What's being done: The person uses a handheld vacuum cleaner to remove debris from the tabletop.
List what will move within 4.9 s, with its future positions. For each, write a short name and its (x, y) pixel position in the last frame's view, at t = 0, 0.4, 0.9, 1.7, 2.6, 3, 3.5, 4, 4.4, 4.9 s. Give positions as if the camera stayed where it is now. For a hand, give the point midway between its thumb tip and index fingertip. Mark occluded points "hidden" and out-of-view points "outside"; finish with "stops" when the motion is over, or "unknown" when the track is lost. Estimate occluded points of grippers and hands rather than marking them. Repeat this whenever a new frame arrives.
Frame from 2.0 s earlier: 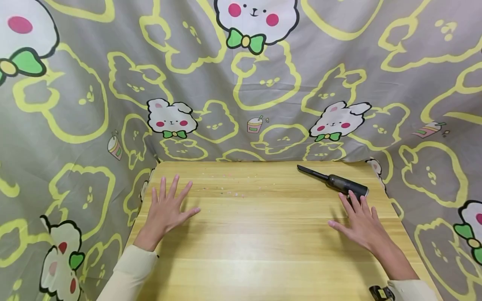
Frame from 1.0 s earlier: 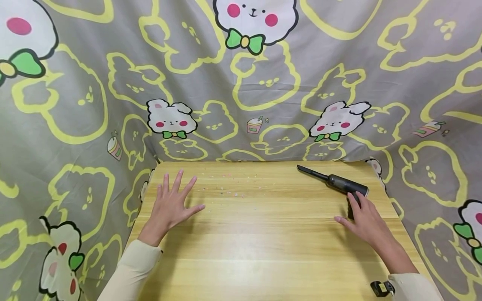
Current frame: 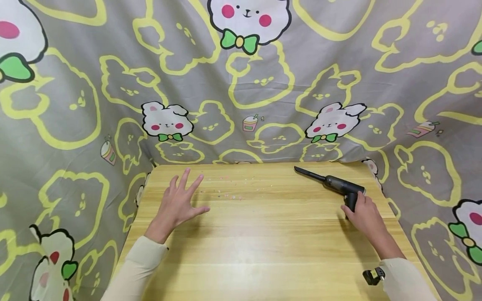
black handheld vacuum cleaner: (341, 186) (341, 186) (341, 186) (342, 186) (341, 190) (337, 193) (330, 197) (328, 197) (326, 197) (322, 201)
left hand: (205, 193) (211, 193) (218, 193) (231, 197) (246, 198) (251, 199) (260, 200) (270, 200) (277, 199) (284, 200)
right hand: (355, 201) (354, 205) (352, 207) (354, 206) (354, 207) (352, 211) (342, 215) (338, 214) (335, 215) (330, 216)

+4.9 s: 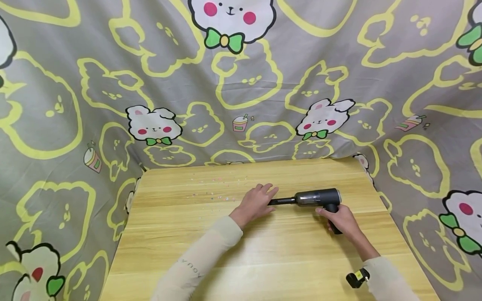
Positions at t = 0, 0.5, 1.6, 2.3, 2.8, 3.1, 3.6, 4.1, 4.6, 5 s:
black handheld vacuum cleaner: (316, 198) (316, 200) (318, 212) (321, 218) (318, 216) (318, 215) (317, 215) (315, 213) (311, 211) (309, 210)
left hand: (278, 199) (287, 201) (289, 205) (293, 209) (290, 206) (290, 206) (289, 205) (287, 204) (284, 203) (282, 202)
right hand: (323, 213) (323, 215) (320, 230) (324, 235) (319, 233) (318, 233) (318, 232) (315, 231) (311, 229) (310, 228)

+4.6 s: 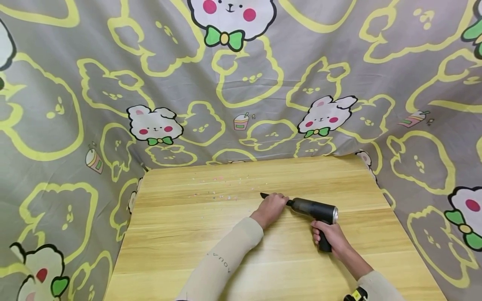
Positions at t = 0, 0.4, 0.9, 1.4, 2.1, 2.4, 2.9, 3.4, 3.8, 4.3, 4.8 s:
black handheld vacuum cleaner: (313, 209) (312, 208) (309, 206) (309, 205) (313, 206) (314, 206) (316, 205) (324, 208) (333, 215) (341, 222) (345, 224)
left hand: (286, 201) (285, 200) (283, 199) (281, 198) (285, 197) (287, 197) (288, 195) (295, 197) (305, 201) (311, 208) (314, 209)
right hand: (314, 227) (312, 226) (310, 224) (308, 221) (311, 222) (313, 222) (314, 222) (322, 225) (332, 231) (339, 239) (344, 241)

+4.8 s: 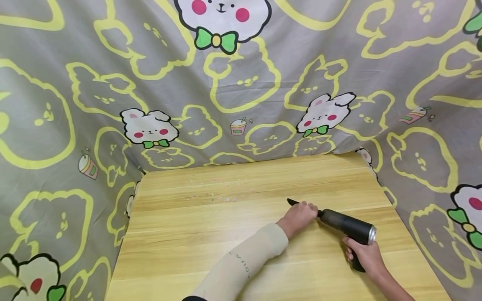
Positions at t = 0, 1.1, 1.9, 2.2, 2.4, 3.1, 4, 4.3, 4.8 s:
black handheld vacuum cleaner: (346, 224) (331, 222) (311, 216) (307, 216) (303, 216) (292, 216) (282, 219) (281, 220) (285, 221)
left hand: (314, 210) (300, 211) (280, 211) (276, 212) (272, 212) (261, 215) (251, 218) (251, 219) (255, 220)
right hand: (346, 242) (332, 239) (314, 233) (312, 233) (309, 234) (298, 234) (288, 237) (288, 238) (291, 239)

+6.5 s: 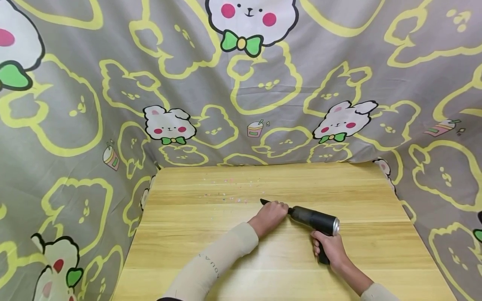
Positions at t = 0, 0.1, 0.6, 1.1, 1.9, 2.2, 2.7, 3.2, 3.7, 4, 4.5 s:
black handheld vacuum cleaner: (313, 219) (313, 219) (316, 217) (316, 215) (314, 208) (313, 206) (314, 202) (315, 200) (314, 196) (311, 194) (305, 192)
left hand: (283, 209) (284, 209) (286, 206) (287, 203) (286, 196) (286, 194) (287, 191) (288, 188) (288, 186) (286, 185) (279, 184)
right hand: (315, 238) (315, 237) (316, 235) (315, 232) (313, 225) (311, 222) (311, 217) (313, 215) (312, 212) (310, 210) (305, 209)

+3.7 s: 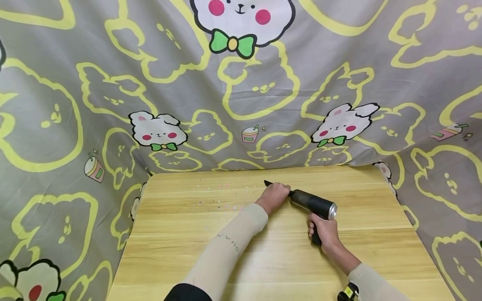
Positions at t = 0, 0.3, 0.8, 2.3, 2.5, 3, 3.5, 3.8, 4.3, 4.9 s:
black handheld vacuum cleaner: (313, 203) (310, 201) (303, 199) (285, 187) (282, 186) (278, 184) (271, 183) (268, 183) (260, 181) (252, 180)
left hand: (285, 192) (283, 192) (277, 191) (259, 181) (257, 180) (253, 178) (247, 177) (244, 177) (236, 176) (228, 177)
right hand: (311, 220) (309, 218) (304, 217) (284, 203) (282, 202) (278, 199) (272, 198) (268, 198) (260, 197) (253, 196)

